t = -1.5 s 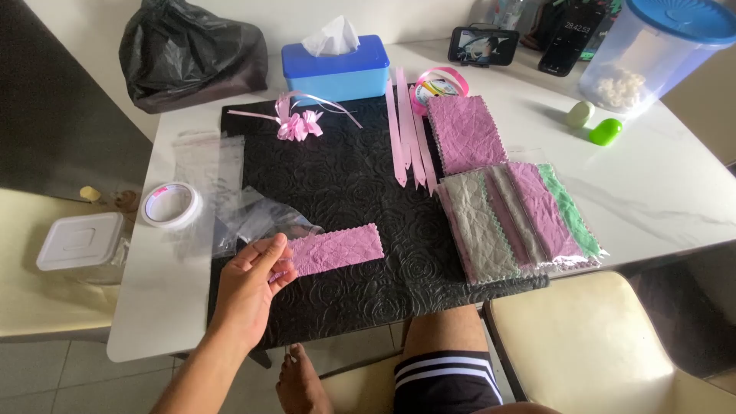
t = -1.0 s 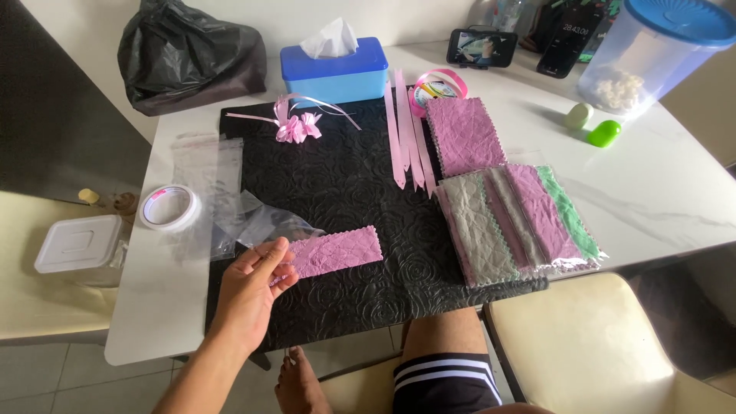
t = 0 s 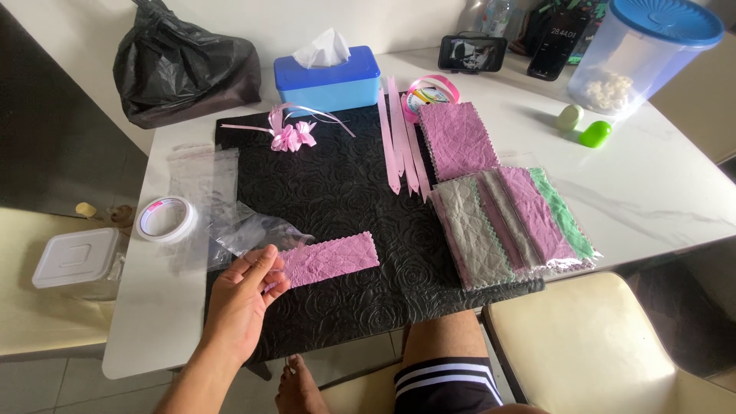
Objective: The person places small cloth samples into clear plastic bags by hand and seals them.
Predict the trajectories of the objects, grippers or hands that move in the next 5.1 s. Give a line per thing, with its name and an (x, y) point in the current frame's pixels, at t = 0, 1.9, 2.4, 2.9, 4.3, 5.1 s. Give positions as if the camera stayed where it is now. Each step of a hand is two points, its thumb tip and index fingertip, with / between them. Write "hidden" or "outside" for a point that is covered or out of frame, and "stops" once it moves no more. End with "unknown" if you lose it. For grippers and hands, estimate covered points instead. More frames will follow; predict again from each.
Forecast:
clear plastic bag: (262, 235) (252, 239) (256, 239) (254, 242) (257, 238) (299, 236)
left hand: (271, 251)/(273, 254) (268, 254)/(269, 259) (270, 255)/(270, 261) (269, 257)/(270, 263) (284, 266)/(288, 268) (281, 254)/(316, 281)
right hand: outside/(283, 389) outside/(287, 394) (276, 407)/(278, 398) (282, 412)/(283, 389) (278, 356)/(280, 323) (331, 253)/(332, 258)

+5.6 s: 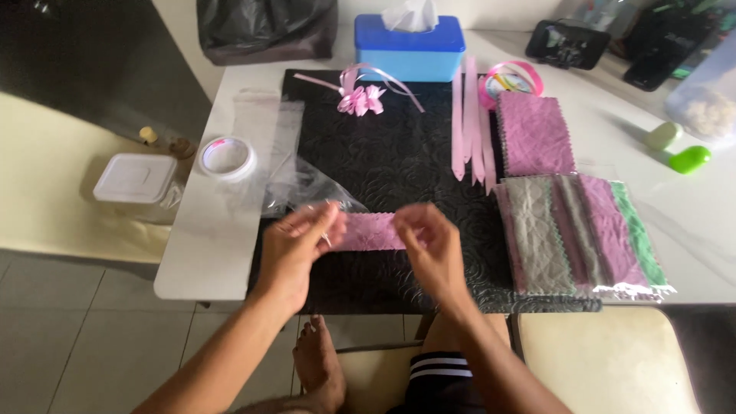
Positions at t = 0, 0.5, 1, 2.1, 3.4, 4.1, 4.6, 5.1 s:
pink cloth with zigzag edges: (370, 231) (367, 233) (403, 251) (378, 263) (383, 235) (371, 224) (395, 232) (462, 243)
clear plastic bag: (322, 201) (303, 205) (302, 199) (330, 204) (374, 216) (366, 209) (389, 212) (469, 239)
left hand: (337, 209)/(336, 205) (322, 201)/(317, 203) (326, 195)/(324, 192) (367, 222)/(370, 199) (373, 242)/(382, 248) (368, 235)/(380, 236) (379, 235)/(382, 236) (418, 233)/(440, 212)
right hand: (393, 225)/(391, 222) (351, 243)/(362, 226) (383, 224)/(394, 242) (368, 225)/(375, 245) (381, 237)/(389, 225) (389, 236)/(392, 242) (411, 231)/(401, 235) (513, 231)/(465, 227)

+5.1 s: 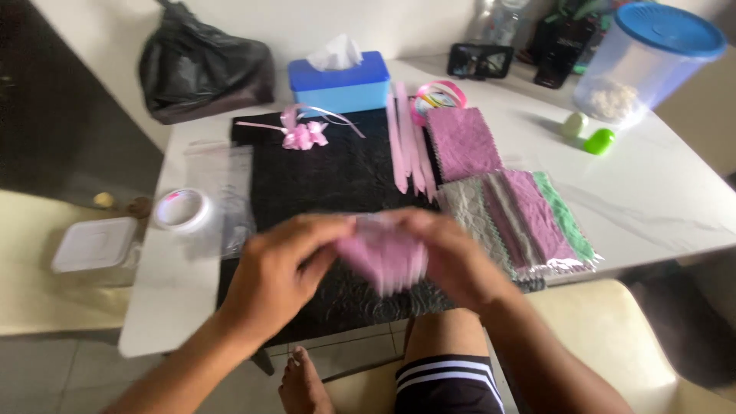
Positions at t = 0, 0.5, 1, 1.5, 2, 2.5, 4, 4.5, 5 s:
pink cloth with zigzag edges: (383, 251) (377, 230) (358, 233) (355, 237) (383, 256) (394, 297) (385, 275) (513, 258) (539, 214)
clear plastic bag: (383, 246) (371, 244) (354, 249) (348, 251) (386, 240) (398, 272) (386, 265) (508, 251) (539, 214)
left hand: (341, 249)/(351, 227) (379, 236)/(382, 224) (359, 231)/(366, 224) (351, 231)/(359, 233) (357, 241)/(355, 203) (381, 259)/(383, 247) (393, 256)/(379, 208) (400, 264)/(409, 265) (392, 281)/(401, 281)
right hand: (414, 232)/(383, 236) (417, 179)/(412, 157) (392, 218)/(380, 182) (381, 222)/(380, 210) (401, 197)/(396, 185) (426, 226)/(413, 211) (409, 261)/(404, 246) (518, 193)/(515, 179) (537, 184)/(540, 163)

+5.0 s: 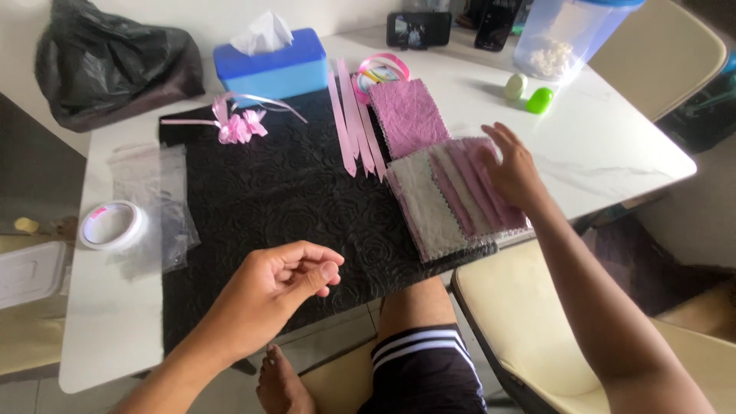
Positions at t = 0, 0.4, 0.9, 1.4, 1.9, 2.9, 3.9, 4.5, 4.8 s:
two-sided pink and grey cloth: (407, 116) (407, 116) (400, 111) (405, 116) (344, 244) (259, 239) (269, 252) stops
left hand: (332, 269)/(344, 267) (339, 271)/(349, 277) (317, 273)/(329, 276) (307, 267)/(320, 262) (303, 254)/(286, 182) (233, 266)/(234, 252) (218, 257)/(218, 265) (274, 286)/(256, 244) (190, 267)/(192, 250)
right hand: (480, 148)/(481, 126) (444, 125)/(444, 122) (391, 138)/(397, 141) (409, 110)/(403, 105) (322, 210)/(301, 194) (289, 217)/(277, 212) (305, 229)/(316, 219) (280, 285)/(276, 239) (280, 286)/(276, 238)

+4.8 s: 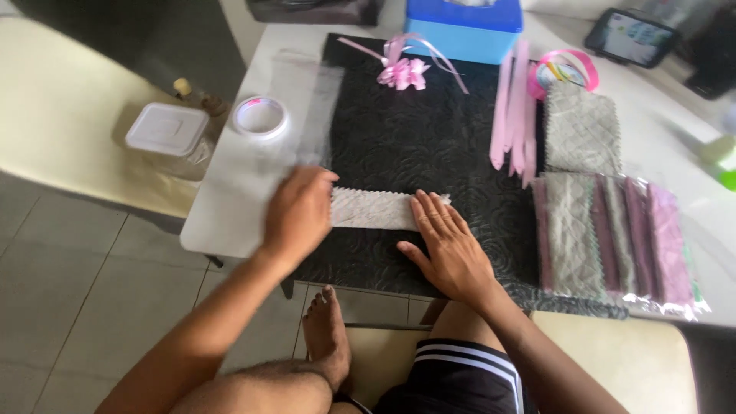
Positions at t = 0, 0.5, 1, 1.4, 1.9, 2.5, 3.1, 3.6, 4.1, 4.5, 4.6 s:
clear plastic bag: hidden (306, 131) (308, 129) (310, 134) (305, 140) (300, 142) (318, 106) (469, 252) (482, 297) (488, 283) (478, 309)
left hand: (326, 190)/(335, 176) (293, 163)/(295, 161) (287, 153)/(284, 148) (297, 168)/(296, 151) (306, 175)/(299, 169) (302, 175)/(298, 166) (283, 123)/(277, 120) (500, 234)/(487, 234) (508, 197)/(508, 201) (506, 252)/(514, 240) (506, 264)/(515, 242)
right hand: (398, 248)/(413, 201) (403, 245)/(418, 197) (406, 246)/(421, 198) (406, 247)/(421, 198) (406, 245)/(420, 198) (398, 248)/(413, 201) (402, 242)/(418, 197) (493, 260)/(490, 244) (501, 288)/(497, 293) (509, 281)/(505, 248) (506, 271)/(499, 264)

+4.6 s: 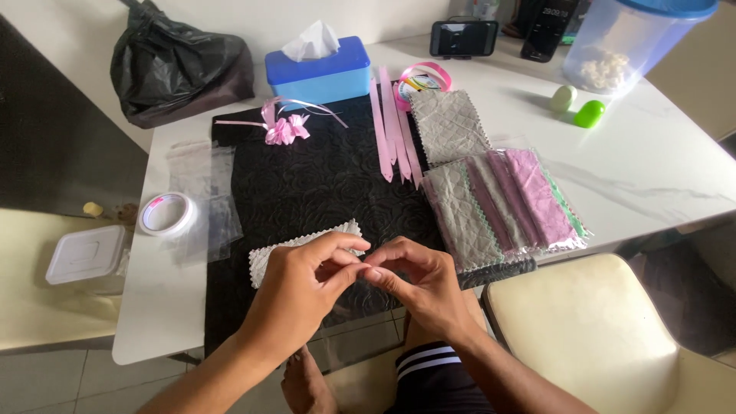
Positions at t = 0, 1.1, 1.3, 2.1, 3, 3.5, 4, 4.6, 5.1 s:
clear plastic bag: (357, 316) (358, 227) (343, 251) (312, 257) (325, 230) (321, 256) stops
left hand: (366, 269)/(367, 248) (369, 304)/(370, 279) (357, 292)/(356, 280) (324, 266)/(320, 264) (310, 240)/(334, 275) (336, 262)/(346, 260) (339, 261)/(341, 262) (347, 263)/(353, 261) (348, 264)/(355, 264)
right hand: (369, 274)/(367, 270) (374, 219)/(372, 220) (374, 193)/(363, 199) (358, 242)/(353, 263) (367, 237)/(374, 232) (358, 276)/(366, 276) (358, 266)/(361, 256) (356, 261)/(361, 273) (351, 264)/(363, 277)

